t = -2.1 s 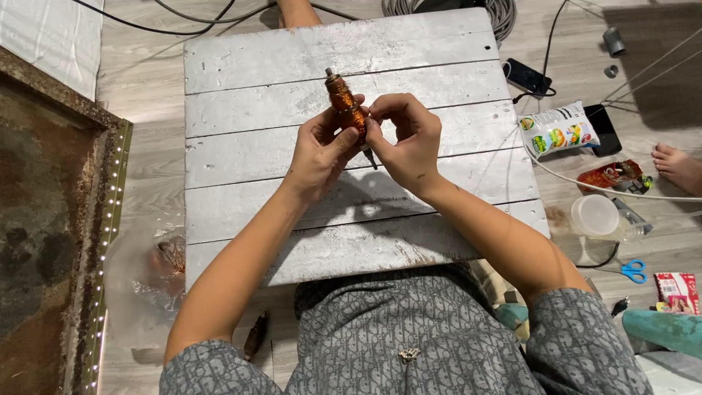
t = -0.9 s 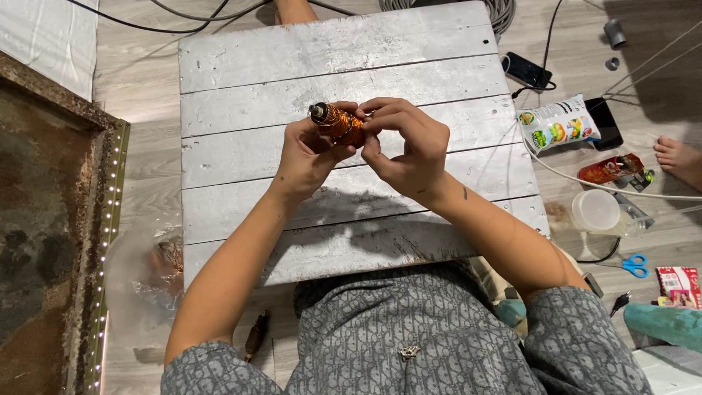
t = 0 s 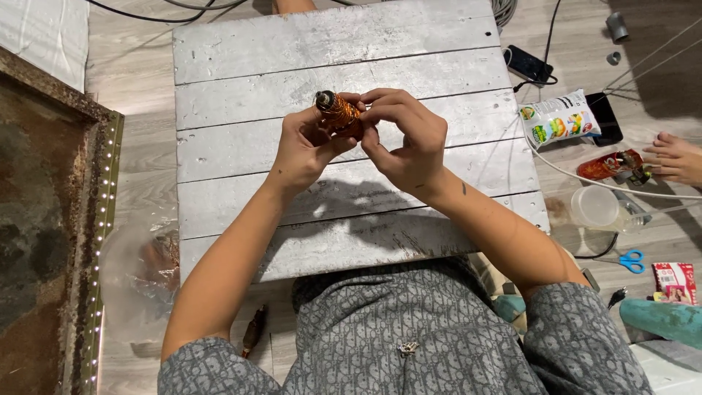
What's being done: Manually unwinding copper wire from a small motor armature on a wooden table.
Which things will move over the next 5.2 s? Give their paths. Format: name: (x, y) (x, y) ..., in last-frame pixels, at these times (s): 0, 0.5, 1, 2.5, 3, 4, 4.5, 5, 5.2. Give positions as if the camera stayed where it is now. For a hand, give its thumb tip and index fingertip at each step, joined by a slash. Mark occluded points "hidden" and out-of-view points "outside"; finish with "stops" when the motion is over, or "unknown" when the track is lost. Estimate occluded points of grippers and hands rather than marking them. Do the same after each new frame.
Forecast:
copper-wound motor armature: (343, 115) (340, 110) (339, 108) (339, 109) (337, 105) stops
left hand: (359, 146)/(357, 103) (357, 139)/(353, 98) (358, 135)/(352, 93) (359, 133)/(350, 91) (357, 134)/(349, 90) (350, 127)/(347, 95) (357, 128)/(349, 102) (359, 128)/(354, 108) (358, 126)/(353, 106)
right hand: (369, 115)/(361, 118) (369, 115)/(362, 117) (369, 116)/(360, 115) (363, 106)/(355, 107) (360, 116)/(359, 99) (364, 115)/(364, 90) (358, 117)/(367, 91) (359, 115)/(382, 85) (362, 116)/(382, 83)

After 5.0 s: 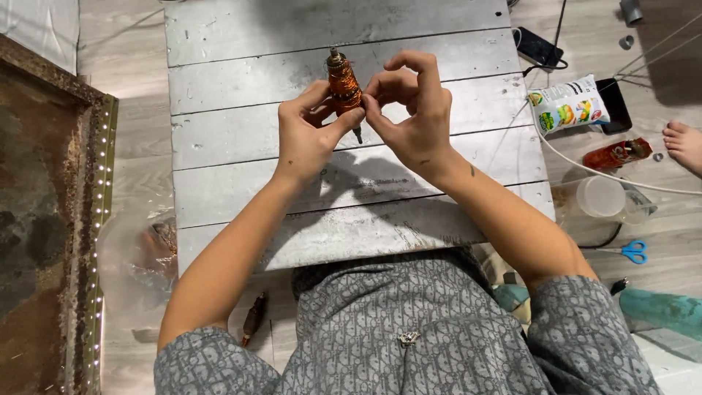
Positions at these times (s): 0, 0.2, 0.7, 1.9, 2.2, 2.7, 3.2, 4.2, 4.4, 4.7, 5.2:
copper-wound motor armature: (346, 88) (345, 87) (335, 85) (321, 82) (320, 83) (320, 88) (322, 85) (330, 84) (332, 84) (331, 82) (339, 87)
left hand: (363, 114)/(359, 93) (363, 112)/(358, 91) (348, 99)/(349, 91) (335, 101)/(333, 86) (334, 101)/(332, 87) (328, 96)/(332, 90) (337, 96)/(330, 78) (349, 107)/(341, 83) (352, 108)/(345, 85) (350, 105)/(343, 84) (358, 113)/(352, 91)
right hand: (365, 100)/(391, 67) (368, 101)/(390, 65) (370, 92)/(383, 67) (350, 110)/(339, 54) (343, 108)/(337, 62) (341, 104)/(335, 79) (343, 94)/(348, 89) (360, 95)/(359, 72) (363, 95)/(360, 87) stops

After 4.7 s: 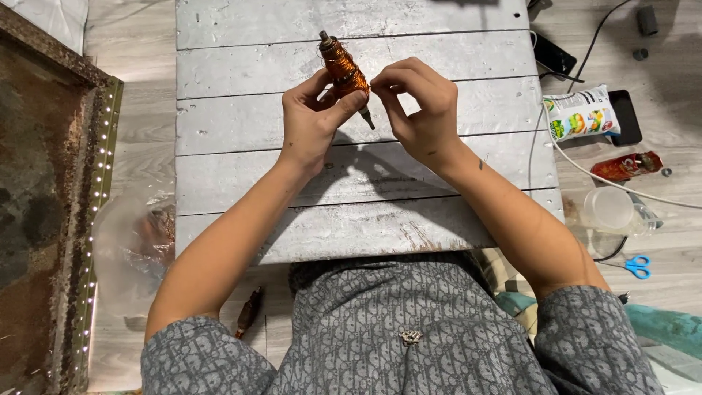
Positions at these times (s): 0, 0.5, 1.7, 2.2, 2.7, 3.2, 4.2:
left hand: (365, 101)/(359, 78) (373, 109)/(367, 86) (361, 109)/(348, 66) (365, 112)/(354, 66) (362, 110)/(351, 64) (369, 109)/(360, 79) (369, 109)/(358, 67)

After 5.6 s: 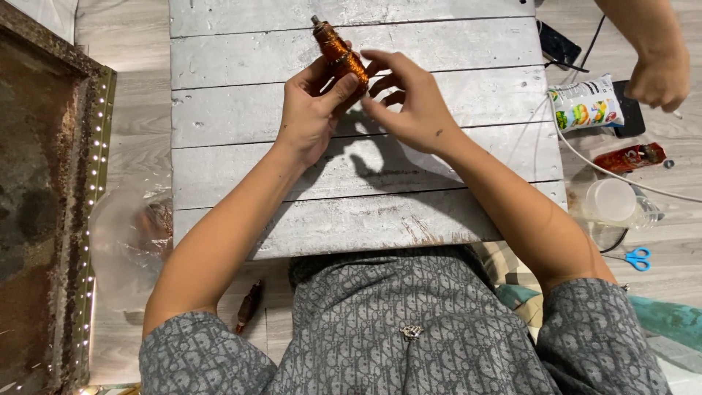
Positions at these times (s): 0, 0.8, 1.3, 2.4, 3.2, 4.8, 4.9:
copper-wound motor armature: (343, 63) (371, 82) (379, 107) (406, 101) stops
left hand: (354, 82)/(353, 62) (376, 120)/(375, 76) (345, 131)/(353, 91) (280, 78)/(292, 61) (307, 58)/(314, 58) unknown
right hand: (365, 103)/(360, 53) (385, 104)/(375, 71) (407, 115)/(395, 92) (427, 111)/(414, 87) stops

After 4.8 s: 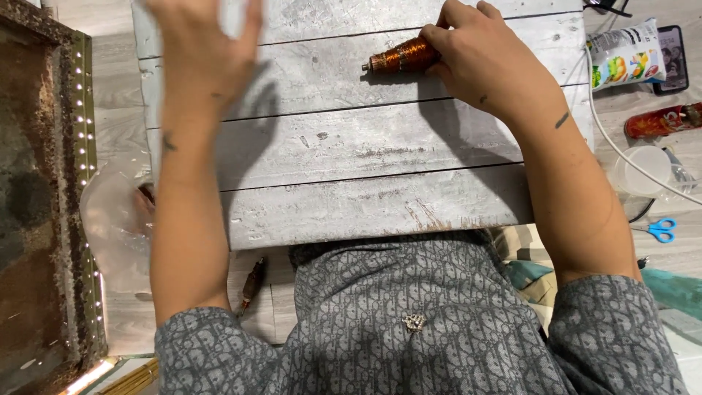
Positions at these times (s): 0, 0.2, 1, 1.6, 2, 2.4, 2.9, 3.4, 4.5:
thin copper wire strand: hidden hidden hidden (260, 30) hidden hidden hidden (334, 38) hidden

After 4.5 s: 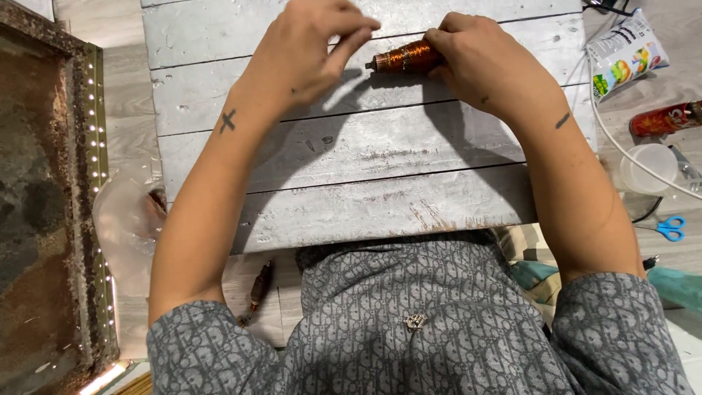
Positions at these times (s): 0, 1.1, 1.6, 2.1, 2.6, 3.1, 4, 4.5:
copper-wound motor armature: (414, 57) (413, 58) (421, 57) (468, 30) (473, 25) stops
thin copper wire strand: hidden (322, 58) (317, 58) (313, 58) (319, 61) (324, 78) (281, 30) (284, 27)
left hand: (371, 31)/(376, 28) (282, 61)/(282, 56) (228, 75)/(257, 18) (251, 75)/(255, 42) (269, 67)/(265, 58) (284, 76)/(281, 72) (171, 30)/(169, 16) (119, 18)/outside
right hand: (440, 71)/(436, 48) (438, 71)/(434, 47) (455, 65)/(443, 40) (502, 42)/(487, 18) (514, 39)/outside (366, 81)/(353, 66) (400, 29)/(385, 28) (402, 35)/(385, 30)

